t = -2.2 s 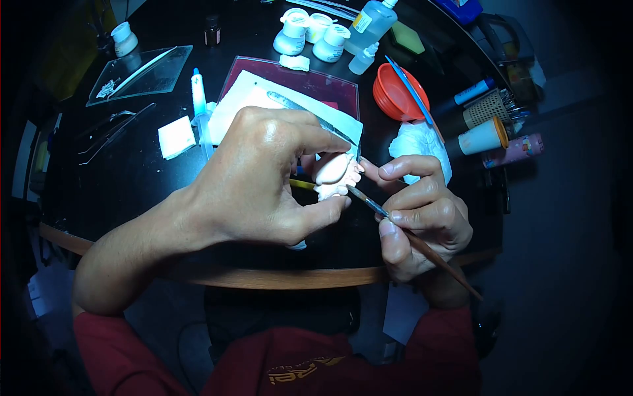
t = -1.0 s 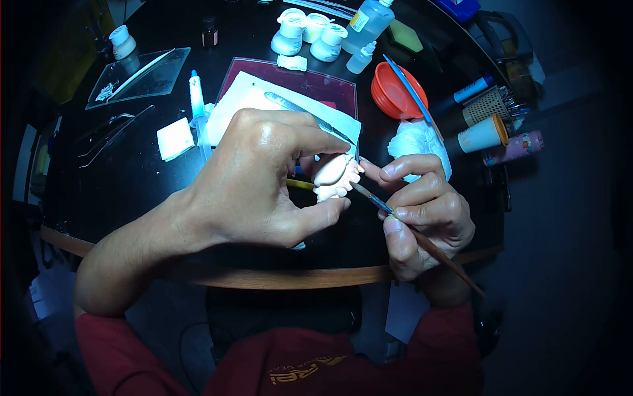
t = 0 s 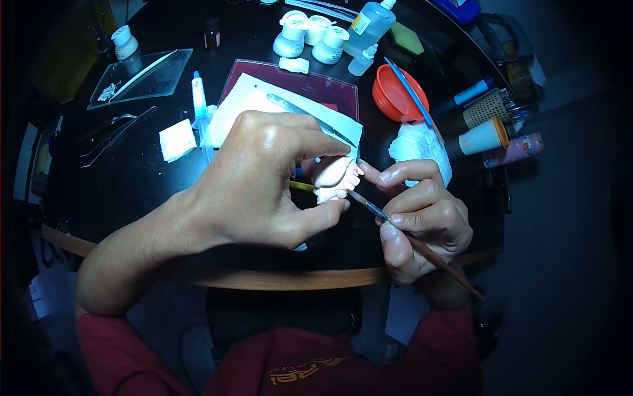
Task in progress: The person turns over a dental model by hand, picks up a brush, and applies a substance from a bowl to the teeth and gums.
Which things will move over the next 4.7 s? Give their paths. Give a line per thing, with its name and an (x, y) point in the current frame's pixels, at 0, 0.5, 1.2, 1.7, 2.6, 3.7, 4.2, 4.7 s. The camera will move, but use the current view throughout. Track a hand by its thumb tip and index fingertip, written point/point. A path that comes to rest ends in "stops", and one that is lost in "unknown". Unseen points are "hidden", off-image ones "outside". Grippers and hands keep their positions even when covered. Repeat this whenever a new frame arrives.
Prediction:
pale plaster dental model: (337, 178) (338, 178) (339, 178) (338, 178) (337, 177) (340, 178) (343, 175) (354, 174)
wooden-handled brush: (413, 241) (417, 243) (422, 240) (424, 240) (418, 244) (423, 246) (426, 245) (429, 246)
right hand: (384, 222)/(396, 221) (387, 224)/(400, 222) (391, 222)/(405, 217) (389, 221)/(406, 215) (388, 226)/(399, 221) (391, 224)/(403, 220) (392, 222)/(405, 221) (399, 224)/(412, 225)

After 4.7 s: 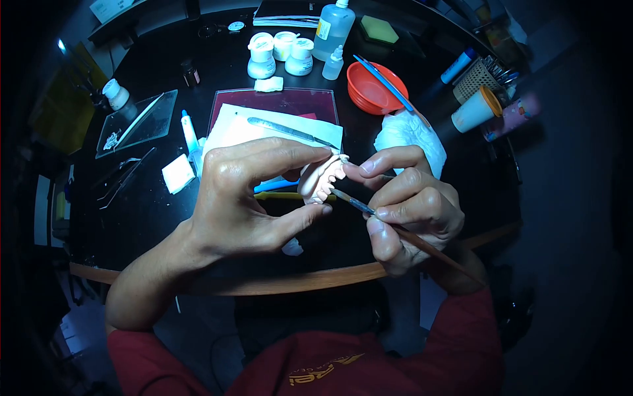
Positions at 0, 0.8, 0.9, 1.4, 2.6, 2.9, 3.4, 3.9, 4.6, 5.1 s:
pale plaster dental model: (321, 177) (322, 178) (322, 178) (322, 176) (323, 152) (322, 158) stops
wooden-handled brush: (405, 234) (417, 229) (416, 228) (419, 230) (386, 212) (378, 210) stops
left hand: (317, 207)/(327, 153) (318, 208)/(329, 153) (318, 208)/(330, 154) (318, 204)/(329, 152) (314, 183)/(324, 138) (323, 189)/(329, 141) (325, 194)/(327, 144) (326, 192)/(326, 146) stops
right hand: (372, 216)/(381, 215) (381, 210)/(389, 209) (380, 210)/(388, 208) (385, 215)/(394, 213) (359, 195)/(366, 190) (352, 191)/(359, 188) stops

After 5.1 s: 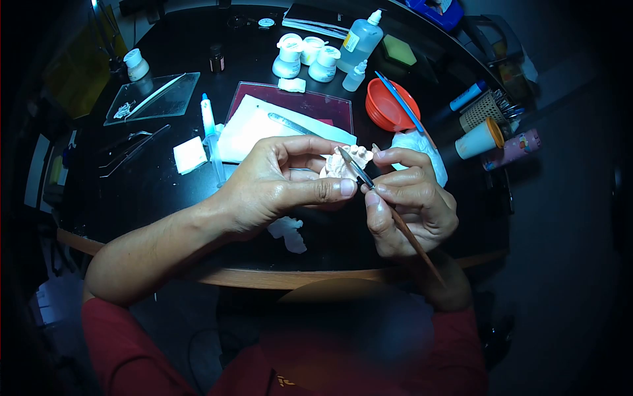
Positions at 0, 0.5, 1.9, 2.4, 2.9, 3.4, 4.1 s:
wooden-handled brush: (394, 215) (394, 216) (399, 220) (401, 222) (404, 223) (396, 214) (402, 222)
left hand: (345, 190)/(348, 155) (345, 191)/(348, 155) (346, 196)/(350, 153) (349, 200)/(348, 153) (354, 202)/(349, 155) (352, 188)/(349, 160) (352, 195)/(352, 154)

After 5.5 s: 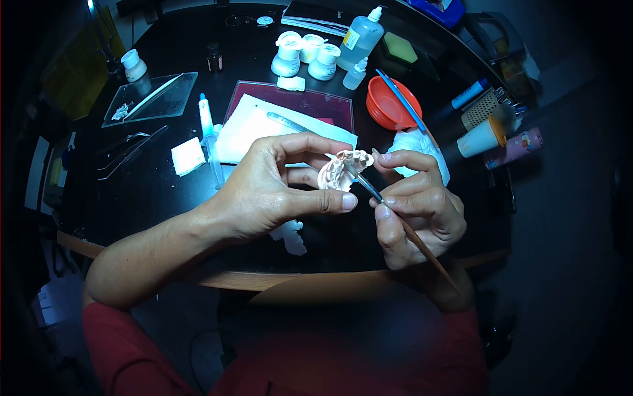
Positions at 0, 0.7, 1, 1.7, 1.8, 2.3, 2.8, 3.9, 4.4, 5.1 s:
pale plaster dental model: (341, 169) (341, 160) (341, 157) (344, 163) (345, 169) (346, 179) stops
wooden-handled brush: (405, 226) (439, 128) (451, 128) (424, 216) (414, 217) (408, 222) (416, 227) (420, 230) (410, 225) (407, 225)
left hand: (354, 203)/(349, 155) (349, 195)/(346, 144) (345, 192)/(344, 140) (350, 198)/(351, 147) (352, 203)/(355, 154) (349, 218)/(359, 163) (355, 215)/(359, 164) (353, 218)/(358, 165) (349, 209)/(358, 166) (350, 209)/(358, 165)
right hand: (381, 205)/(389, 202) (418, 120)/(420, 119) (429, 117)/(431, 120) (398, 201)/(416, 191) (392, 207)/(400, 192) (385, 210)/(391, 201) (386, 206)/(393, 198) (390, 211)/(397, 203) (378, 208)/(387, 203) (376, 208)/(385, 204)

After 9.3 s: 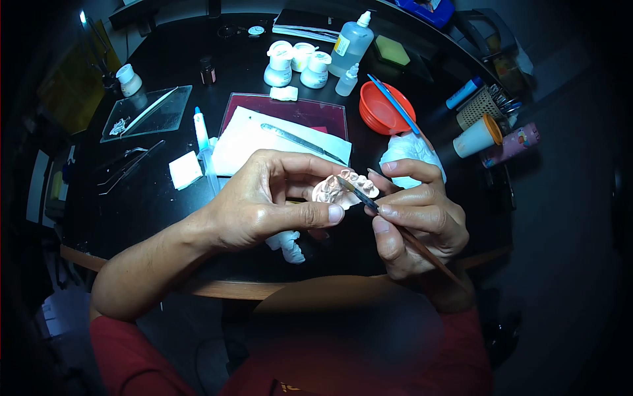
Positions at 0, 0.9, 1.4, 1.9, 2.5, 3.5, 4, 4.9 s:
left hand: (342, 213)/(353, 180) (341, 209)/(351, 181) (340, 212)/(348, 182) (341, 211)/(349, 181) (340, 211)/(349, 182) (337, 213)/(350, 180) (331, 187)/(346, 166) (332, 195)/(349, 166)
right hand: (371, 217)/(379, 208) (367, 221)/(372, 212) (366, 224)/(374, 213) (375, 224)/(376, 213) (374, 221)/(379, 215) (375, 221)/(379, 212) (382, 221)/(391, 216) (380, 211)/(386, 206)

